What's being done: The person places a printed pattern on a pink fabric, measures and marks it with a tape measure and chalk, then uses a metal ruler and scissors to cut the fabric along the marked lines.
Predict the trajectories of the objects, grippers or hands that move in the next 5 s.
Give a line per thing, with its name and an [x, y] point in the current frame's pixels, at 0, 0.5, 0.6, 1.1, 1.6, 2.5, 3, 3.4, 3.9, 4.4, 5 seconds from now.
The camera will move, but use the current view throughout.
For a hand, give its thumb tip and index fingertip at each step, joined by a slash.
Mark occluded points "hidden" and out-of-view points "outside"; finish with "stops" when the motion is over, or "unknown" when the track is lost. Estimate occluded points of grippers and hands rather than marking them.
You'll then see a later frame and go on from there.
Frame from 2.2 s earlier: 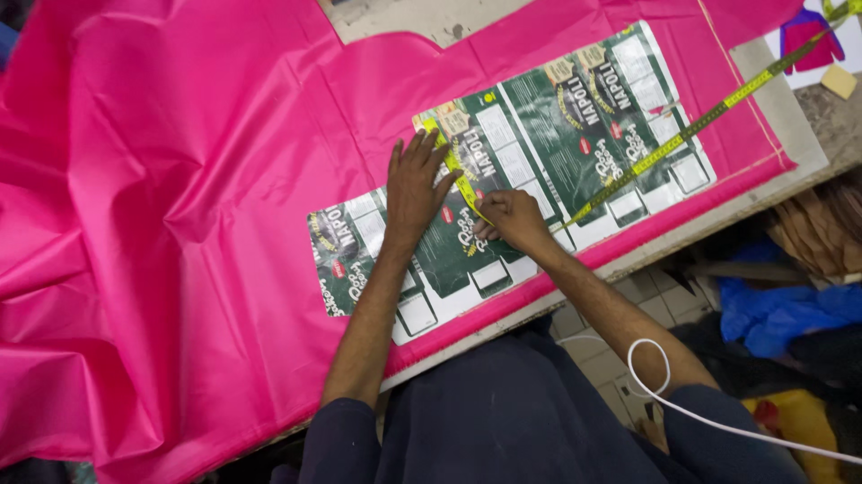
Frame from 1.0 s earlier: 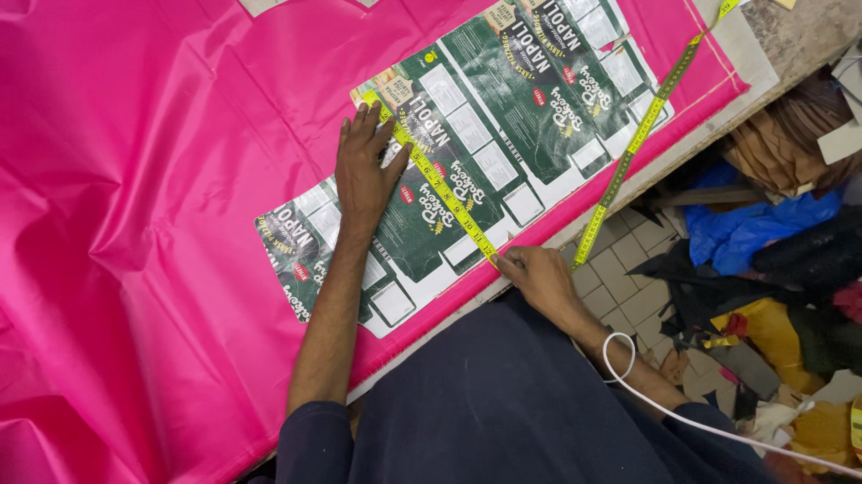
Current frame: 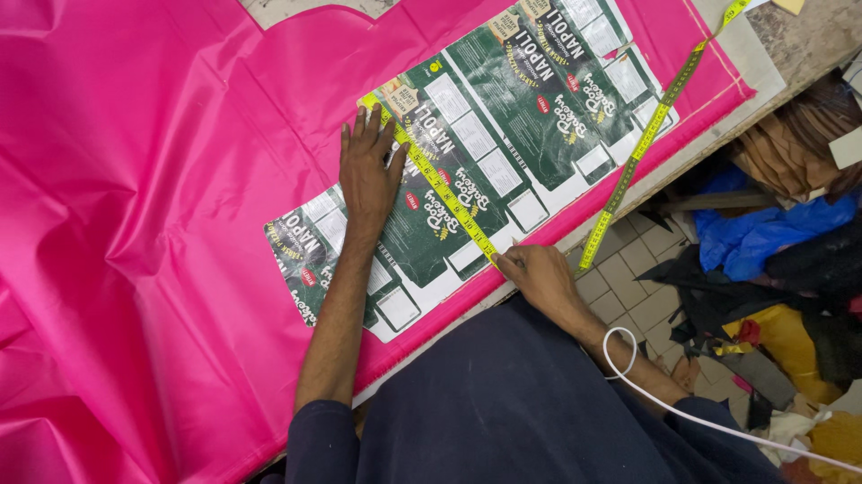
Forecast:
yellow tape measure: [616, 199] [615, 200] [614, 198] [614, 196] [613, 193] [623, 157] outside [660, 30] stops
left hand: [406, 147]/[391, 118] [407, 148]/[391, 120] [408, 148]/[391, 120] [408, 144]/[392, 120] [405, 143]/[389, 116] [409, 146]/[344, 90] [396, 142]/[343, 91] [365, 193]/[333, 174] [318, 295]/[277, 302] [319, 288]/[313, 255] [333, 276]/[293, 295]
right hand: [499, 258]/[510, 270] [497, 260]/[510, 271] [496, 260]/[507, 268] [495, 258]/[508, 270] [494, 255]/[507, 266] [521, 228]/[523, 232] outside [640, 109]/[632, 98] [667, 95]/[656, 83] [677, 69]/[665, 64] [671, 77]/[656, 65]

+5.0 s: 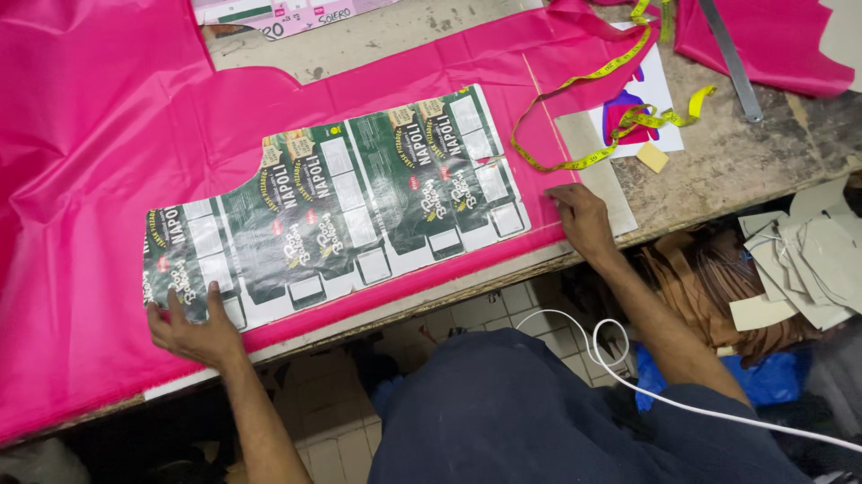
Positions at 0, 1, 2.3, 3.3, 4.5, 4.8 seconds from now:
left hand: [218, 286]/[174, 291] [225, 279]/[198, 255] [250, 278]/[214, 257] [229, 276]/[201, 267] [191, 297]/[178, 298] [188, 299]/[176, 296]
right hand: [560, 203]/[548, 189] [507, 219]/[498, 194] [255, 256]/[245, 197] [366, 228]/[353, 194] [510, 196]/[523, 185] [516, 185]/[522, 179]

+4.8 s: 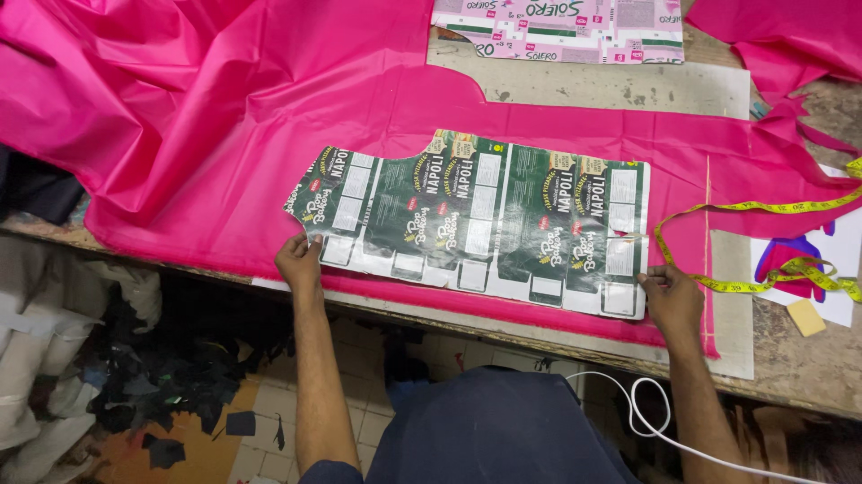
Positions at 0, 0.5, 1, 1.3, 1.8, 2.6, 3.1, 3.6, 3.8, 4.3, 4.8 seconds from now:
yellow tape measure: [714, 285] [714, 285] [714, 285] [714, 285] [714, 285] [714, 285] [738, 286] [787, 219] stops
left hand: [321, 231]/[313, 223] [327, 220]/[317, 212] [329, 223]/[317, 217] [331, 231]/[315, 227] [332, 231]/[317, 230] [413, 211]/[407, 180] [458, 206]/[425, 150] [454, 208]/[426, 149] [451, 208]/[422, 150] [450, 197]/[411, 147] [445, 201]/[413, 147]
right hand: [640, 276]/[648, 273] [644, 262]/[654, 259] [639, 264]/[650, 261] [639, 268]/[654, 264] [636, 267]/[649, 262] [632, 268]/[649, 262] [658, 253]/[675, 244] [690, 245]/[687, 230] [630, 287]/[643, 264] [606, 315]/[628, 277] [608, 313]/[621, 288]

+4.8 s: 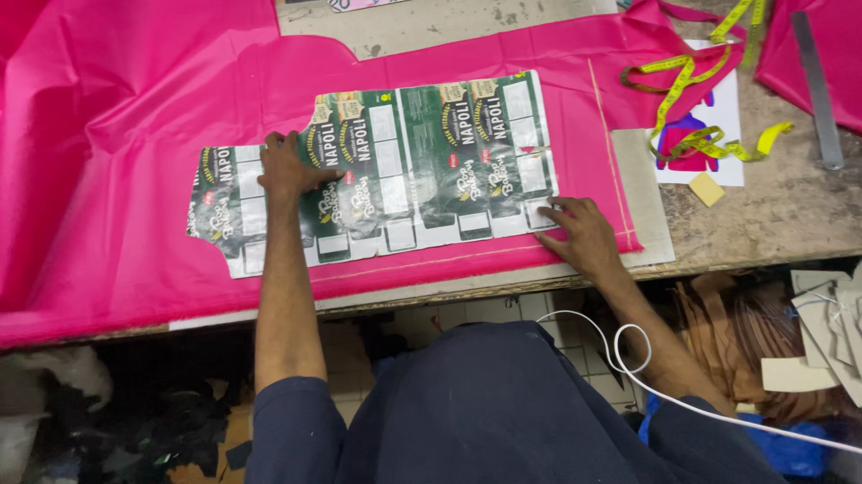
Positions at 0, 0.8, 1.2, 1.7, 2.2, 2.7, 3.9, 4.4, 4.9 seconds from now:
yellow tape measure: [669, 104] [669, 104] [669, 104] [669, 104] [669, 104] [675, 92] [533, 193] [519, 196] [516, 192]
left hand: [348, 176]/[297, 128] [348, 173]/[314, 113] [354, 179]/[352, 110] [343, 186]/[344, 118] [333, 190]/[335, 124] [332, 192]/[331, 127] [364, 190]/[347, 132] [358, 171]/[339, 115] [363, 178]/[356, 133]
right hand: [538, 238]/[543, 210] [547, 234]/[544, 204] [698, 111]/[698, 79] [833, 110]/outside [771, 100]/[784, 60] [734, 49]/[738, 32] [342, 124]/[354, 119] [368, 180]/[364, 157] [361, 175]/[351, 159]

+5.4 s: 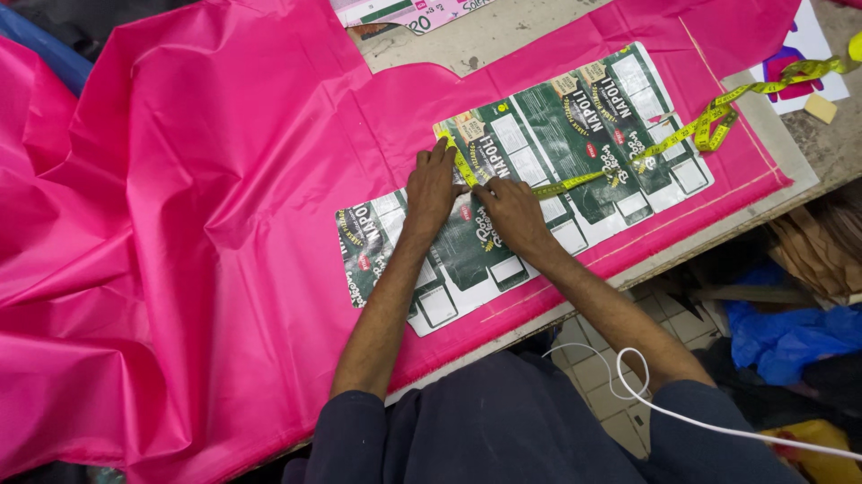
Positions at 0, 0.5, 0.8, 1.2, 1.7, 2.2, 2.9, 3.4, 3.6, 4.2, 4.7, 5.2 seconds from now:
yellow tape measure: [633, 161] [623, 241] [623, 255] [620, 259] [623, 262] [625, 265] [625, 259] [629, 258] [630, 258] [630, 254] [630, 253] [637, 224]
left hand: [464, 191]/[451, 147] [471, 188]/[452, 151] [469, 190]/[451, 152] [466, 195]/[449, 152] [465, 201]/[451, 158] [466, 200]/[451, 161] [465, 197]/[452, 159] [465, 197]/[452, 157] [465, 197]/[450, 156] [465, 195]/[450, 155] [464, 195]/[448, 157] [444, 194]/[427, 155]
right hand: [488, 202]/[477, 188] [547, 305]/[532, 289] [547, 320]/[533, 306] [547, 320]/[534, 306] [543, 326]/[538, 313] [539, 329]/[541, 317] [540, 327]/[533, 304] [539, 326]/[531, 301] [539, 325]/[531, 301] [539, 321]/[533, 300] [538, 319]/[530, 297] [613, 192]/[611, 190]

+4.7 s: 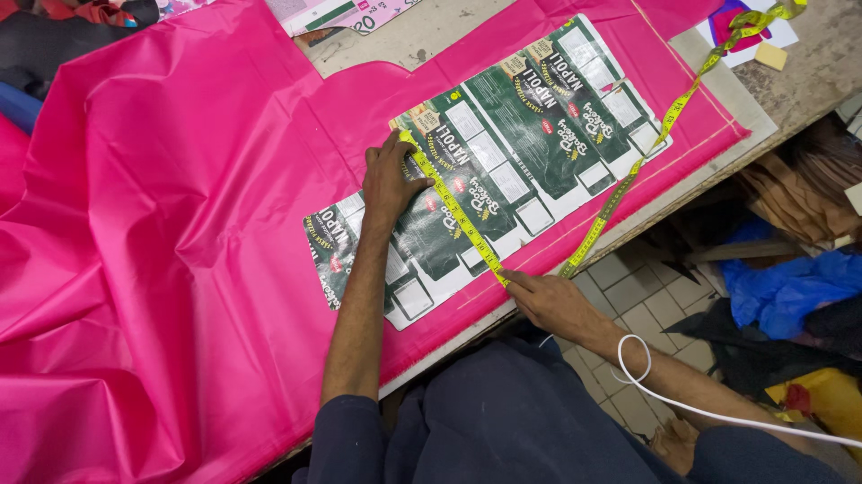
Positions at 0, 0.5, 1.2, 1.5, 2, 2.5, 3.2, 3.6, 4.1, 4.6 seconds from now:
green printed cardboard pattern: [488, 179] [488, 179] [476, 172] [474, 173] [474, 172] [474, 173] [473, 173] [465, 184] [469, 193] [469, 193]
yellow tape measure: [599, 223] [600, 194] [668, 55] [666, 50] [662, 47] [664, 44] [663, 40] [692, 14] outside outside
left hand: [432, 187]/[412, 151] [410, 188]/[389, 151] [328, 265]/[300, 274] [322, 261]/[299, 271] [313, 262]/[296, 270] [312, 261]/[294, 267] [313, 261]/[297, 267] [327, 240]/[291, 237] [430, 162]/[392, 144] [435, 167]/[396, 150]
right hand: [516, 300]/[506, 279] [574, 165]/[573, 163] [621, 118]/[634, 99] [616, 126]/[624, 105] [614, 124]/[623, 100] [613, 119]/[622, 100] [613, 116]/[621, 99] [647, 70]/[650, 63] [752, 72]/[754, 37] [745, 72]/[766, 40]

